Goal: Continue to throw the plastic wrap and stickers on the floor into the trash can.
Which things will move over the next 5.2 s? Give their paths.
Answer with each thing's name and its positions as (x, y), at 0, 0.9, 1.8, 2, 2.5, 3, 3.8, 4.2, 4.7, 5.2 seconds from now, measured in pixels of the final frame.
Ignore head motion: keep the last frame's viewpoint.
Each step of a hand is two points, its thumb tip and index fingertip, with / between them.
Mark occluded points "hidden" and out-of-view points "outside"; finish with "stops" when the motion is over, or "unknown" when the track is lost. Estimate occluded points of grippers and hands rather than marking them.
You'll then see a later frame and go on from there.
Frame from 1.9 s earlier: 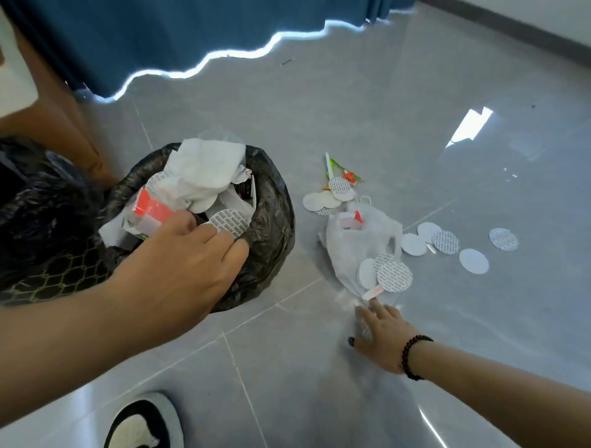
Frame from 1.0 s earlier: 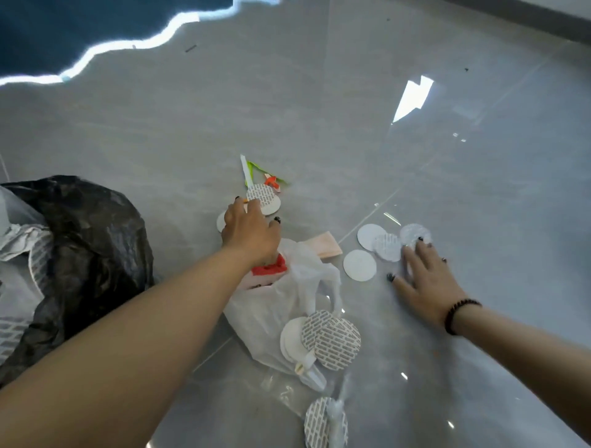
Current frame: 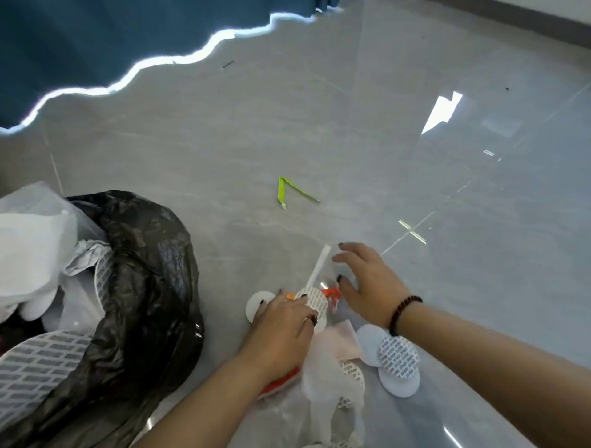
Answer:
green wrapper strip: (284, 184) (281, 245) outside outside outside outside stops
white plastic bag with red print: (309, 388) (285, 410) (285, 410) (285, 410) (285, 410) outside hidden outside outside outside
left hand: (310, 314)/(318, 314) (287, 306)/(278, 263) unknown

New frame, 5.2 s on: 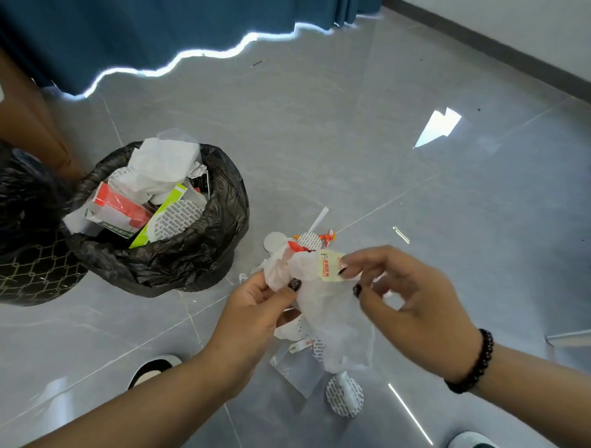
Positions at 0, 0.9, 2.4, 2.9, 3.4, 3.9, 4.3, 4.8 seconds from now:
white plastic bag with red print: hidden hidden hidden hidden hidden hidden (210, 251) (93, 219)
left hand: (300, 283)/(308, 265) (307, 302)/(321, 281) (309, 292)/(334, 284) (292, 295)/(290, 265) (299, 288)/(306, 278) (266, 257)/(311, 273) (223, 251)/(222, 227) (114, 225)/(120, 207)
right hand: (362, 289)/(341, 261) (344, 277)/(331, 278) (335, 291)/(331, 277) (323, 296)/(326, 268) (325, 297)/(322, 269) (340, 293)/(320, 286) (312, 296)/(293, 237) (302, 313)/(268, 283)

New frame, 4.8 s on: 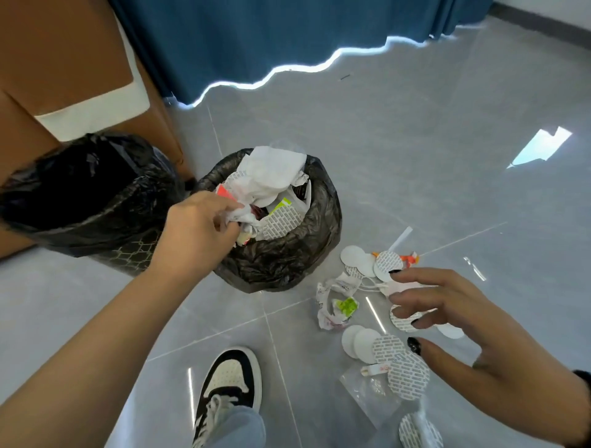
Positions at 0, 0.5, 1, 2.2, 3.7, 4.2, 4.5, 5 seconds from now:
crumpled white printed wrapper: (336, 304) (336, 304) (336, 304) (336, 304) (324, 305) (323, 299) (270, 295) (264, 303)
white round sticker: (354, 341) (354, 341) (354, 341) (249, 226) hidden hidden hidden hidden
white round sticker: (368, 345) (368, 345) (367, 347) (310, 226) hidden hidden hidden hidden
left hand: (232, 223)/(238, 207) (263, 259)/(253, 265) (250, 275)/(249, 247) (217, 236)/(222, 215) (246, 288)/(249, 250) (254, 297)/(254, 252) (299, 321)/(281, 255) (281, 305)/(278, 272)
right hand: (416, 342)/(390, 305) (388, 350)/(373, 305) (363, 345)/(362, 310) (300, 212)/(299, 199) (320, 334)/(328, 309) (322, 318)/(315, 309) (294, 292)/(286, 264) (286, 268)/(285, 254)

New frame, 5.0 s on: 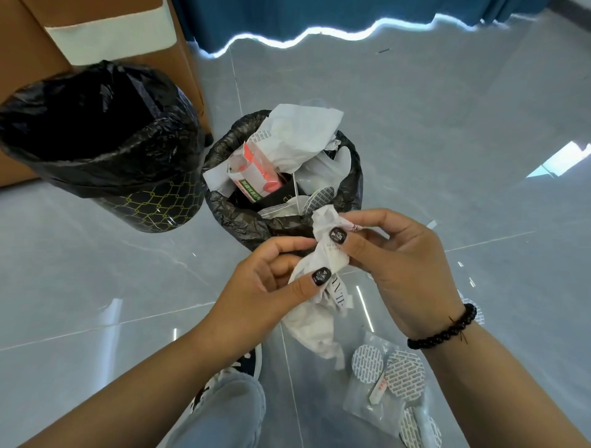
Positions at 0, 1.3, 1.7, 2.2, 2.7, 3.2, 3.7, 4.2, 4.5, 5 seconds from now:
pink face mask: (427, 287) (427, 287) hidden hidden hidden (418, 283) (370, 316) (316, 301) (318, 310) (312, 318)
crumpled white printed wrapper: (319, 277) (296, 255) (312, 230) (249, 199) (275, 204) (266, 202) stops
left hand: (324, 282)/(318, 245) (293, 256)/(296, 248) (311, 251)/(312, 234) (242, 207)/(244, 192) (257, 236)/(261, 205) (253, 245)/(259, 211) (286, 286)/(305, 243) (322, 309)/(312, 272) (309, 322)/(312, 314) (293, 298)/(324, 317)
right hand: (337, 242)/(337, 225) (311, 252)/(313, 250) (332, 232)/(338, 227) (360, 240)/(366, 213) (374, 247)/(382, 222) (395, 304)/(416, 278) (388, 319)/(380, 311) (340, 282)/(323, 283) (325, 299)/(321, 277) (324, 310)/(319, 311)

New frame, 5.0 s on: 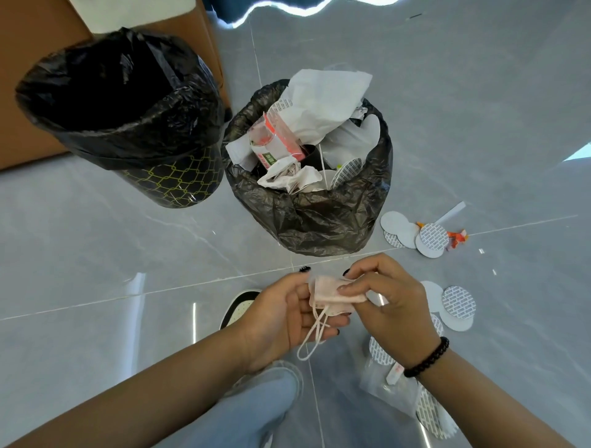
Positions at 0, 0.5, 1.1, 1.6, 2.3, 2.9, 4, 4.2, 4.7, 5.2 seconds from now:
pink face mask: (334, 295) (320, 262) (352, 165) (314, 146) (332, 164) (338, 167) stops
orange-red wrapper scrap: (457, 238) (457, 238) (457, 238) (457, 238) (457, 238) (457, 238) (399, 300) (409, 300) (431, 232) (370, 149)
long white paper strip: (450, 213) (450, 213) (450, 213) (450, 213) (450, 213) (450, 213) (424, 269) (418, 275) stops
printed round sticker: (434, 237) (434, 237) hidden hidden hidden (442, 230) (422, 301) (418, 316) stops
left hand: (315, 273)/(346, 294) (318, 275)/(317, 258) (302, 208)/(314, 196) (291, 207)/(307, 181) (292, 214)/(311, 186) (328, 226)/(349, 212) (383, 266)/(410, 264) (381, 283)/(412, 281) (395, 247)/(403, 214) (343, 152)/(374, 150)
right hand: (347, 287)/(341, 288) (349, 284)/(336, 254) (374, 166)/(368, 148) (335, 147)/(323, 144) (344, 147)/(325, 149) (395, 252)/(404, 232) (405, 301)/(406, 268) (430, 299)/(422, 291) (439, 223)/(447, 214) (391, 217)/(400, 189)

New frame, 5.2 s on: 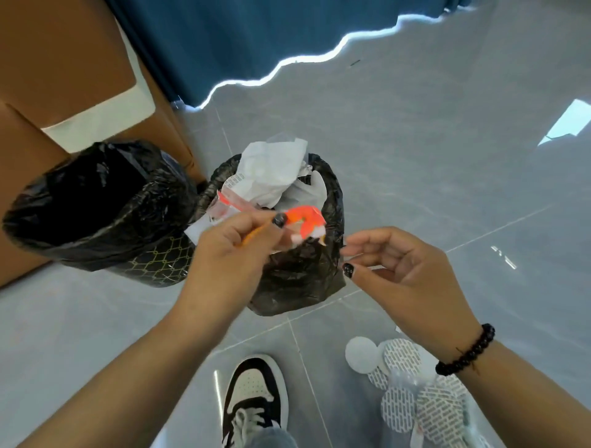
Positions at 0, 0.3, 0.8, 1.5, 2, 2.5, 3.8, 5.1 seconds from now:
orange-red wrapper scrap: (297, 222) (267, 189) (268, 208) stops
plain white round sticker: (362, 355) (362, 355) (353, 341) (288, 273) (290, 205) (292, 217) stops
clear plastic pouch: hidden hidden hidden hidden hidden hidden outside (389, 419)
small white strip with red print: (420, 433) (420, 433) (420, 433) hidden hidden hidden hidden (251, 177)
left hand: (283, 222)/(305, 219) (246, 184)/(256, 172) (288, 289)/(286, 244) (282, 280)/(279, 267) (260, 220)/(279, 202) (292, 232)/(287, 224) (359, 371)/(371, 356) (231, 185)/(242, 172)
right hand: (347, 268)/(344, 243) (362, 369)/(350, 318) (350, 354)/(356, 313) (328, 326)/(345, 271) (390, 381)/(377, 331) (386, 333)/(384, 301) (430, 427)/(400, 400) (391, 404)/(403, 356)

